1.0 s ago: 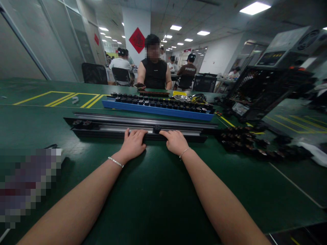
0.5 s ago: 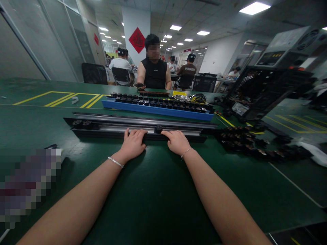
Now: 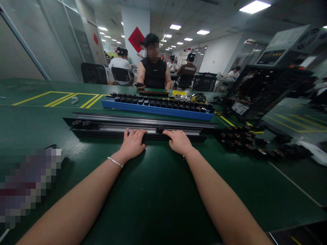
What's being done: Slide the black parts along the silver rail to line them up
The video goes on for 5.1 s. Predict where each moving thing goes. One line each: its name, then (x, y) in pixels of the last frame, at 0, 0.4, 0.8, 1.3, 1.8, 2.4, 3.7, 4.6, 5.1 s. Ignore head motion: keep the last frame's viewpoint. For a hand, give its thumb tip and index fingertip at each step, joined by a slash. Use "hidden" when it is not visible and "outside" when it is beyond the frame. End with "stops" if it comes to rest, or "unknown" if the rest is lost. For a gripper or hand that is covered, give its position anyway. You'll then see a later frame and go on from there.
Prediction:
small black plastic part: (160, 129) (162, 129) (163, 128) (165, 129) (166, 129) (168, 129) (171, 130) (174, 130) (177, 130)
right hand: (171, 140)/(163, 133) (172, 140)/(165, 132) (174, 140)/(166, 133) (176, 139)/(168, 133) (177, 139)/(169, 133) (178, 139)/(170, 133) (181, 139)/(174, 133) (183, 139)/(176, 133) (185, 138)/(179, 134)

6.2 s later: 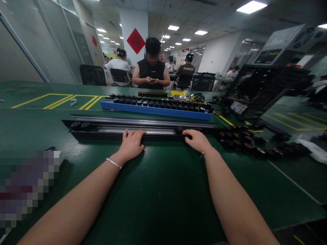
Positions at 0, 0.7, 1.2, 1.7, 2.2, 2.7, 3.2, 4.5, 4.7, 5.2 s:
small black plastic part: (180, 130) (184, 129) (187, 130) (191, 130) (195, 130) (197, 130) (198, 130) (209, 132) (219, 134) (240, 155)
right hand: (186, 137)/(181, 135) (183, 130)/(185, 127) (183, 130)/(185, 129) (187, 129)/(189, 129) (191, 130)/(192, 129) (192, 130)/(193, 129) (193, 130)/(196, 129) (205, 131)/(208, 130) (213, 134)/(216, 133) (230, 153)/(235, 153)

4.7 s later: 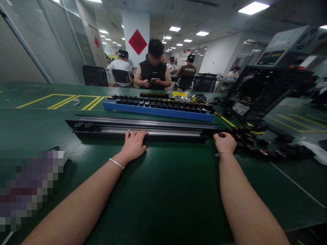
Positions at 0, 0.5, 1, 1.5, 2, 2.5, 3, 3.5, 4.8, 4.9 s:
small black plastic part: (221, 135) (242, 157) (241, 150) hidden hidden hidden hidden hidden hidden hidden
small black plastic part: (88, 126) (88, 126) (88, 126) (98, 128) (99, 128) (103, 128) (105, 128) (108, 128) (113, 128) (113, 128)
left hand: (143, 145)/(147, 134) (143, 145)/(148, 134) (122, 130)/(118, 122) (103, 129)/(98, 126) (106, 129)/(100, 126) (108, 130)/(101, 127) (107, 130)/(103, 127) (108, 130)/(106, 130) stops
right hand: (215, 135)/(218, 134) (232, 155)/(237, 155) (237, 149)/(241, 145) (190, 136)/(187, 136) (189, 135)/(187, 139) (184, 134)/(183, 138) (181, 135)/(182, 137) stops

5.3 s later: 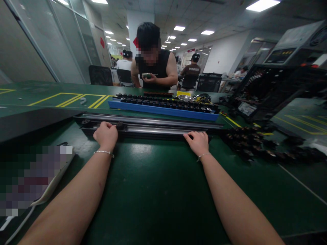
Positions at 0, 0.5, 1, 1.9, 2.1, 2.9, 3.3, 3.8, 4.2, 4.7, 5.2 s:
small black plastic part: (120, 126) (124, 125) (127, 126) (133, 126) (136, 126) (140, 127) (143, 127) (145, 127) (147, 127) (149, 127) (154, 128)
left hand: (114, 126)/(112, 128) (116, 127)/(117, 129) (119, 128)/(121, 130) (126, 129)/(126, 130) (128, 129)/(128, 130) (131, 131)/(133, 131) (134, 132)/(136, 132) (136, 133)/(139, 132) (138, 134)/(141, 133) (140, 136)/(143, 134) (146, 140)/(148, 136)

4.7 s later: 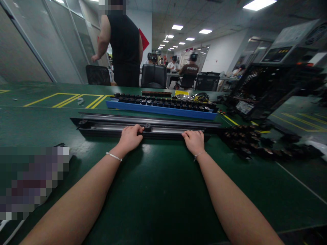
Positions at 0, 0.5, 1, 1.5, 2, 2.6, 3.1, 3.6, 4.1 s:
small black plastic part: (148, 127) (153, 127) (156, 128) (157, 129) (161, 130) (163, 130) (169, 129) (174, 130) (179, 131)
left hand: (139, 136)/(141, 133) (144, 140)/(147, 136) (147, 144)/(153, 134) (147, 146)/(153, 137) (144, 147)/(151, 139) (144, 146)/(151, 133) stops
right hand: (183, 133)/(182, 137) (184, 134)/(182, 137) (184, 134)/(182, 137) (154, 128)/(157, 125) (158, 129)/(160, 127) (161, 129)/(163, 127) (166, 129)/(167, 128) (172, 130)/(173, 128) (176, 130)/(177, 129)

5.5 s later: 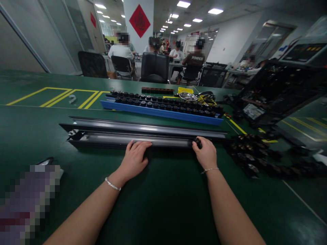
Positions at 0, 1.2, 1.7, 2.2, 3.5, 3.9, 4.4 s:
small black plastic part: (198, 142) (200, 142) (205, 142) (210, 142) hidden (225, 148) (225, 145)
left hand: (143, 157)/(151, 145) (144, 158)/(152, 145) (144, 158)/(152, 145) (144, 158)/(152, 145) (144, 158)/(152, 145) (135, 144)/(136, 133) (92, 135)/(85, 131)
right hand: (194, 142)/(195, 138) (194, 141)/(197, 140) (199, 142)/(202, 139) (204, 142)/(207, 140) unknown

